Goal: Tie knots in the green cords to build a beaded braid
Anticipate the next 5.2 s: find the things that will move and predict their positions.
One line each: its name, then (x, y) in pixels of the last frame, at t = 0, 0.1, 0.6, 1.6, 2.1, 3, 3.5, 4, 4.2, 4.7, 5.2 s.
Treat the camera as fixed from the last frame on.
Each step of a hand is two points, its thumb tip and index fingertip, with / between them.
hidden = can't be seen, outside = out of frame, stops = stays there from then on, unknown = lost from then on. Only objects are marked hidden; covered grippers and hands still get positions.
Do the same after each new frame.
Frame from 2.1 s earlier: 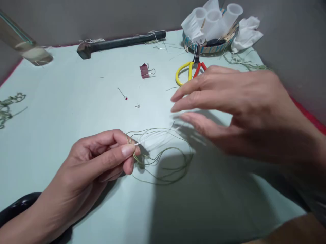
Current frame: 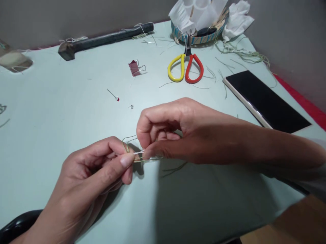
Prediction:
green and white cord braid with loose strands: (135, 155) (136, 155) (139, 158) (137, 160) (133, 174) (135, 172) (138, 176) (138, 170) (136, 171) (135, 170) (138, 167)
left hand: (134, 154)/(127, 172) (134, 152)/(126, 172) (137, 143)/(135, 156) (135, 162)/(127, 180) (133, 175)/(125, 193) (139, 166)/(126, 191) (139, 169)/(125, 196) (135, 169)/(129, 186) (134, 173)/(129, 188) (133, 166)/(135, 182) (133, 166)/(135, 179)
right hand: (148, 154)/(150, 155) (152, 151)/(152, 153) (167, 153)/(164, 167) (159, 194)/(159, 208) unknown

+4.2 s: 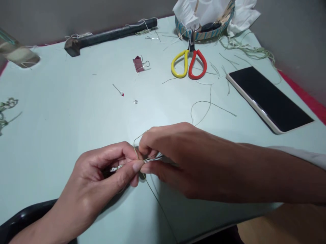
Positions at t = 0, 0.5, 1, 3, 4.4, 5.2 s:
green and white cord braid with loose strands: (144, 162) (143, 161) (146, 158) (151, 143) (146, 154) (152, 157)
left hand: (142, 163)/(137, 177) (141, 157)/(143, 172) (141, 157)/(142, 170) (131, 149)/(134, 148) (144, 156)/(142, 172) (149, 158)/(145, 176)
right hand: (149, 161)/(155, 172) (153, 159)/(160, 176) (162, 159)/(174, 167) (166, 144)/(168, 147) (157, 147)/(152, 157) (206, 113)/(195, 107)

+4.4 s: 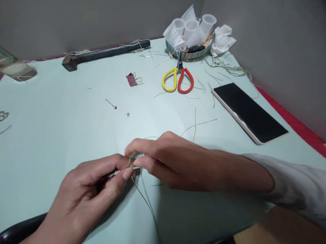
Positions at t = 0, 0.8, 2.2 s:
left hand: (130, 169)/(127, 185) (135, 171)/(131, 190) (132, 174)/(135, 189)
right hand: (143, 159)/(137, 170) (191, 126)/(182, 119) (139, 198)/(138, 209)

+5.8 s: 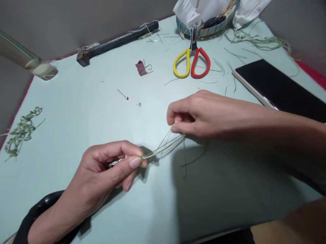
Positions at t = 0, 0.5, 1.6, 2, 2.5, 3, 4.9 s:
left hand: (142, 156)/(143, 168) (144, 150)/(146, 161) (146, 152)/(138, 172) (141, 152)/(129, 178) (143, 156)/(130, 180) (138, 154)/(133, 168) (131, 157)/(136, 157)
right hand: (176, 126)/(179, 129) (144, 157)/(141, 151) (150, 151)/(155, 163) (156, 152)/(153, 164) (160, 158)/(154, 163) unknown

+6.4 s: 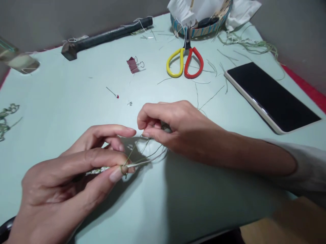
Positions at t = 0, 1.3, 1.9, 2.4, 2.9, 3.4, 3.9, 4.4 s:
green and white cord braid with loose strands: (125, 168) (115, 141) (113, 137) (109, 132) (82, 139) (112, 139) (109, 141) (116, 141)
left hand: (120, 169)/(121, 171) (119, 140)/(124, 146) (119, 136)/(126, 136) (114, 131)/(121, 134) (115, 130)/(120, 138) (119, 140)/(124, 146) (119, 143)/(123, 149) (118, 141)/(124, 149)
right hand: (148, 129)/(145, 134) (144, 134)/(129, 125) (135, 135)/(129, 135) (146, 179)/(151, 201) unknown

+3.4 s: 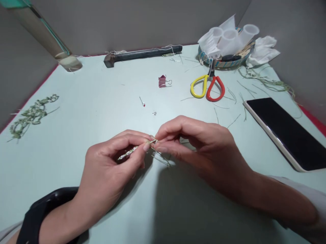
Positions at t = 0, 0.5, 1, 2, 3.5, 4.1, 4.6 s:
green and white cord braid with loose strands: (150, 142) (150, 144) (150, 145) (151, 150) (146, 143) stops
left hand: (152, 144)/(156, 150) (149, 147)/(154, 153) (149, 144)/(153, 153) (154, 150)/(157, 158) (149, 142)/(148, 151) (148, 146)/(151, 155) (150, 146)/(151, 154)
right hand: (155, 148)/(159, 147) (157, 154)/(164, 152) (163, 146)/(157, 155) (159, 152)/(160, 159) (221, 83)/(214, 78) (159, 160)/(162, 172) (153, 166)/(164, 182)

